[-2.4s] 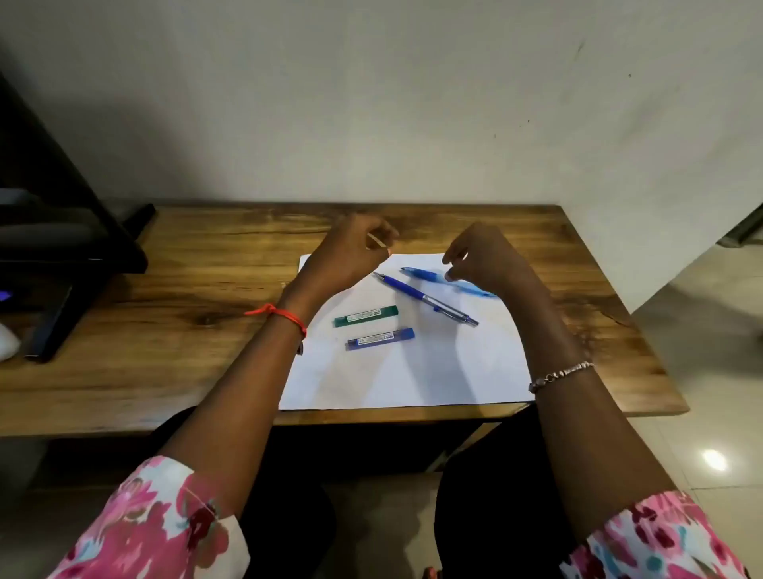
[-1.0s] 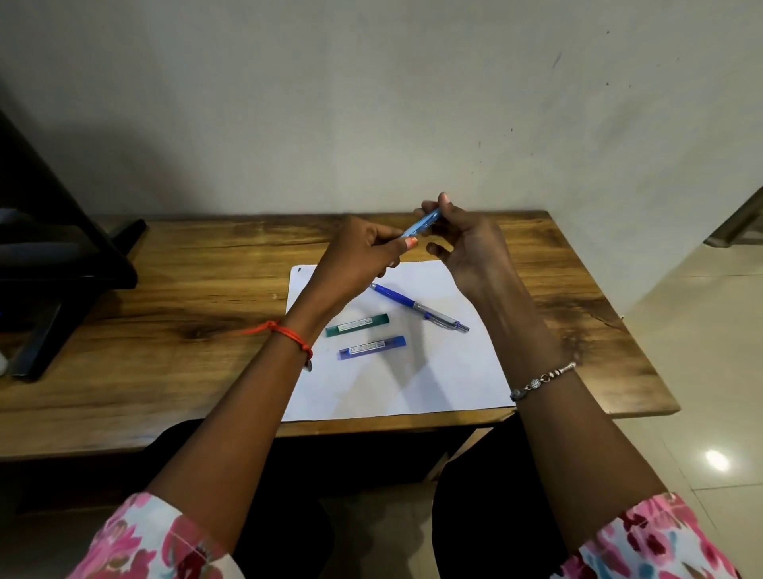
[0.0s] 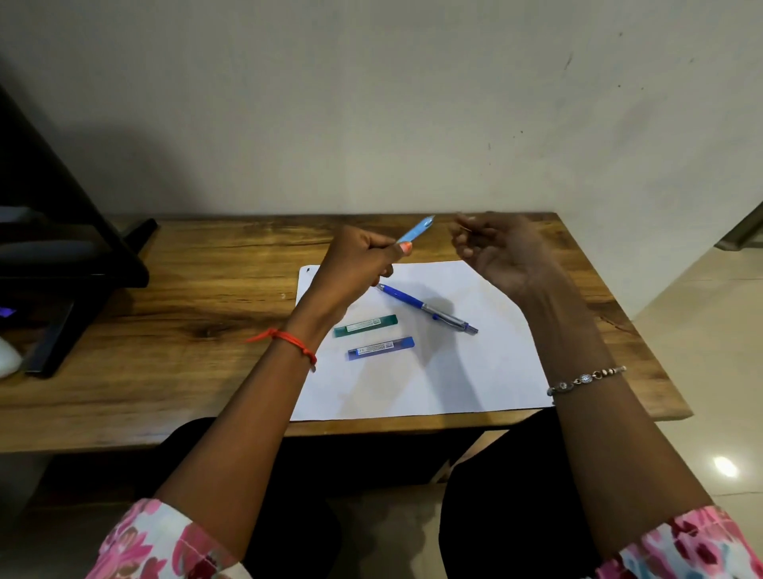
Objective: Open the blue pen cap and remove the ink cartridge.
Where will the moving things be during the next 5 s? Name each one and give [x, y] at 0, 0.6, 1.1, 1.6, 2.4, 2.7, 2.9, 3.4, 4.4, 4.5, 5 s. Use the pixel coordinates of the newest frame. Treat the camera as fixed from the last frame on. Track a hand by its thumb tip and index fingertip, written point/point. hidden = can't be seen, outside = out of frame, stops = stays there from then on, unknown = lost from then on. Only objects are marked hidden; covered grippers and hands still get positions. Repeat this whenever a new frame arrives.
light blue mechanical pencil: [401, 241] [418, 255] [390, 264] [385, 265] [387, 283] [386, 284] [381, 285] [396, 289] stops
small gray pencil eraser: [432, 218] hidden hidden [457, 297] stops
blue lead refill case: [380, 347] [380, 347] [380, 347] [380, 347] [380, 347] [380, 347] [380, 347] [378, 351] [390, 269] stops
blue lead case cap: [409, 341] [409, 341] [409, 341] [409, 341] [409, 341] [409, 341] [409, 341] [409, 312] [410, 249] [412, 250] [417, 245]
left hand: [406, 241]/[406, 245] [421, 250]/[423, 264] [399, 261]/[397, 271] [395, 265]/[394, 266] [354, 267]/[369, 264] [355, 265]/[368, 262] [362, 266]/[367, 257] [372, 260]/[376, 250] [403, 252]/[413, 259] stops
right hand: [464, 226]/[453, 222] [455, 225]/[455, 226] [460, 301]/[460, 288] [473, 277]/[469, 277] [426, 271]/[417, 268] [424, 271]/[418, 266] [419, 270]/[415, 267] [402, 357]/[400, 343] [416, 242]/[407, 242] [416, 241]/[408, 239] [421, 236]/[412, 238]

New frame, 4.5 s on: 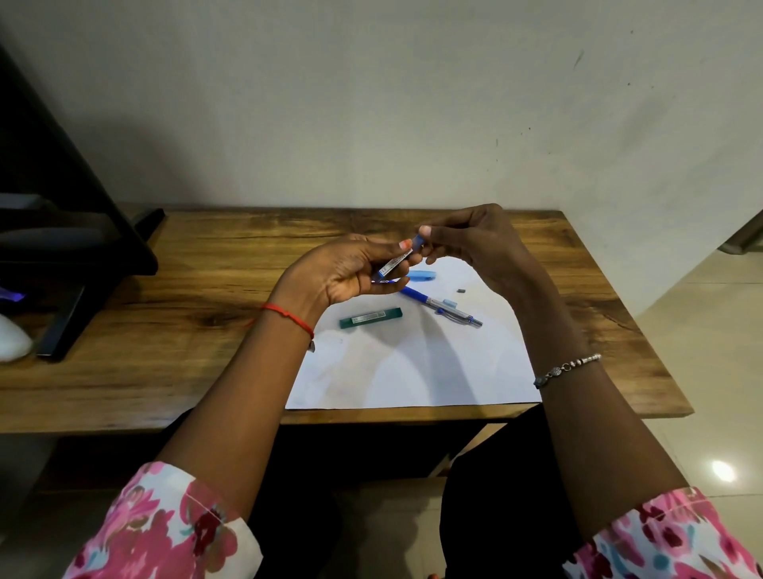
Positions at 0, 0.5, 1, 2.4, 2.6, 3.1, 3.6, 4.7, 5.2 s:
blue lead refill case: [396, 261] [397, 258] [391, 260] [399, 261] [401, 260] [387, 258] [386, 258] [376, 252] [376, 250]
blue lead case cap: [418, 241] [423, 237] [438, 253] [428, 274] [434, 267] hidden hidden [450, 223] [449, 223]
left hand: [410, 244]/[419, 251] [409, 246]/[415, 254] [398, 252]/[408, 259] [396, 256]/[404, 254] [399, 255]/[406, 250] [408, 247]/[412, 243] [405, 246]/[412, 241] [405, 225]/[408, 230] [404, 221]/[407, 226]
right hand: [423, 234]/[415, 231] [428, 229]/[418, 230] [424, 245]/[413, 249] [412, 265]/[403, 268] [416, 256]/[416, 262] [417, 226]/[433, 250] [424, 212]/[427, 234] [412, 219]/[416, 228] [413, 219]/[414, 227]

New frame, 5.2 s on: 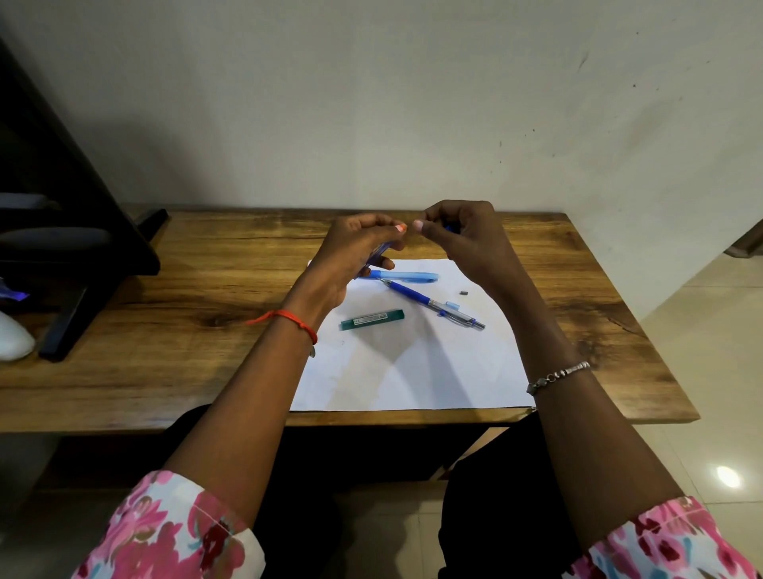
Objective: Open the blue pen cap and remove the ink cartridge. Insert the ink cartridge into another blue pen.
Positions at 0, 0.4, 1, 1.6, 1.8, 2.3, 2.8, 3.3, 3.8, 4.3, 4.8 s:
blue lead refill case: [378, 252] [382, 251] [389, 244] [387, 236] [390, 233] [397, 234] [401, 235] [406, 256] [391, 335] stops
blue lead case cap: [452, 226] hidden hidden [436, 220] [420, 221] [410, 226] [411, 230] [414, 256] [420, 334] stops
thin pencil lead: [409, 227] [420, 218] [437, 203] [405, 197] [413, 203] hidden hidden hidden hidden hidden hidden
left hand: [406, 223]/[409, 228] [399, 224]/[406, 232] [410, 211]/[415, 227] [382, 212]/[391, 223] [387, 214]/[392, 224] [391, 210]/[391, 217] [395, 213]/[392, 218] [394, 219]/[392, 226] [384, 231]/[388, 242] [365, 222]/[367, 230] [356, 221]/[358, 226]
right hand: [415, 222]/[416, 230] [440, 202]/[438, 211] [460, 190]/[460, 202] [435, 227]/[421, 209] [424, 224]/[413, 215] [417, 225]/[410, 219] [417, 229]/[410, 222] [416, 260]/[411, 251] [426, 314]/[424, 311] [448, 260]/[435, 251] [437, 277]/[423, 271]

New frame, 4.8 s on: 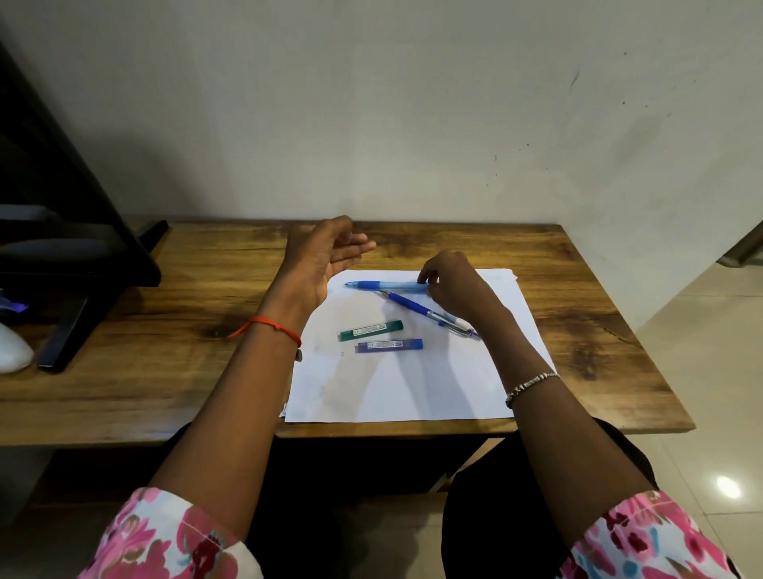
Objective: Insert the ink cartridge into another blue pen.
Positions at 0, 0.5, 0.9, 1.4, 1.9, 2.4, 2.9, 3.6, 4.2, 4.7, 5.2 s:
light blue mechanical pencil: [391, 286] [453, 250] [461, 229] [425, 240] [399, 234] [395, 238] [397, 234] [399, 239] [408, 247] [394, 233] [386, 223]
thin pencil lead: hidden hidden [389, 209] [402, 211] [422, 200] [439, 190] [468, 181] [459, 187] [444, 195] hidden hidden
left hand: [354, 231]/[357, 236] [349, 228]/[346, 229] [360, 213]/[364, 215] [395, 213]/[400, 220] [400, 218]/[408, 222] [400, 213]/[410, 221] [404, 225]/[413, 214] [408, 229]/[415, 216] [415, 234]/[420, 223] [401, 220]/[406, 209] [394, 210]/[397, 195]
right hand: [433, 285]/[420, 279] [477, 202]/[463, 215] [469, 180]/[440, 186] [429, 207]/[416, 191] [419, 207]/[422, 174] [429, 201]/[427, 186] [468, 182]/[468, 171] [456, 188]/[458, 174] [434, 204]/[434, 194] [433, 240]/[429, 244] [451, 292]/[447, 288]

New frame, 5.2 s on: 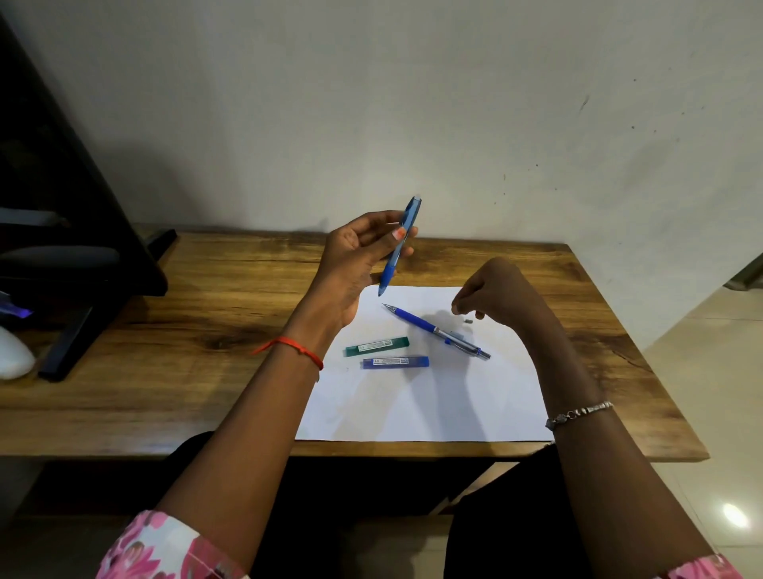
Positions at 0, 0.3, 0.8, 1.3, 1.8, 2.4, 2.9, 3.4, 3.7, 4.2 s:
light blue mechanical pencil: [399, 245] [400, 245] [400, 245] [401, 248] [403, 251] [405, 253] [408, 257] [412, 268] stops
small gray pencil eraser: [469, 320] [469, 320] [469, 320] [469, 320] hidden hidden hidden [461, 220] [451, 228] [449, 229]
left hand: [404, 230]/[408, 215] [405, 231]/[408, 215] [404, 232]/[407, 217] [404, 233]/[408, 217] [408, 235]/[412, 220] [409, 236]/[415, 221] [413, 238]/[416, 225] [419, 252]/[427, 241] [421, 255]/[428, 246] [421, 256]/[427, 247]
right hand: [459, 313]/[455, 308] [460, 332]/[457, 325] [458, 332]/[453, 324] [473, 319]/[466, 310] [480, 311]/[476, 310] [465, 313]/[463, 311] [457, 265]/[452, 266] [462, 221]/[460, 212] [453, 227]/[451, 219] [451, 230]/[447, 220]

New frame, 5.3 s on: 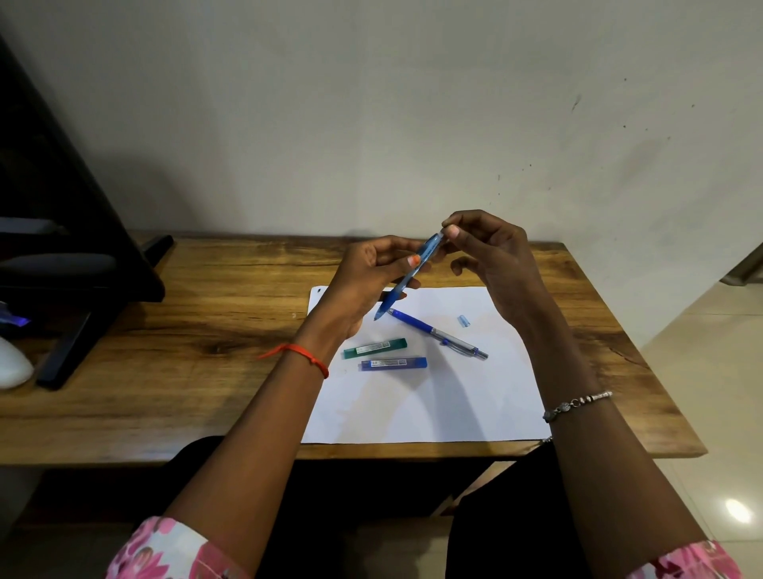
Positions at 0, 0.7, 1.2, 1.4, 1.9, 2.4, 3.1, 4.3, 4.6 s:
translucent blue pencil cap: [464, 321] [464, 321] [464, 321] [464, 321] [465, 272] [466, 216] [448, 229] [445, 235] [444, 240]
right hand: [446, 230]/[440, 225] [445, 235]/[435, 229] [441, 246]/[431, 240] [443, 242]/[430, 239] [458, 320]/[459, 308] [471, 222]/[476, 204] [453, 230]/[454, 215] [451, 234]/[449, 219] [445, 237]/[445, 216]

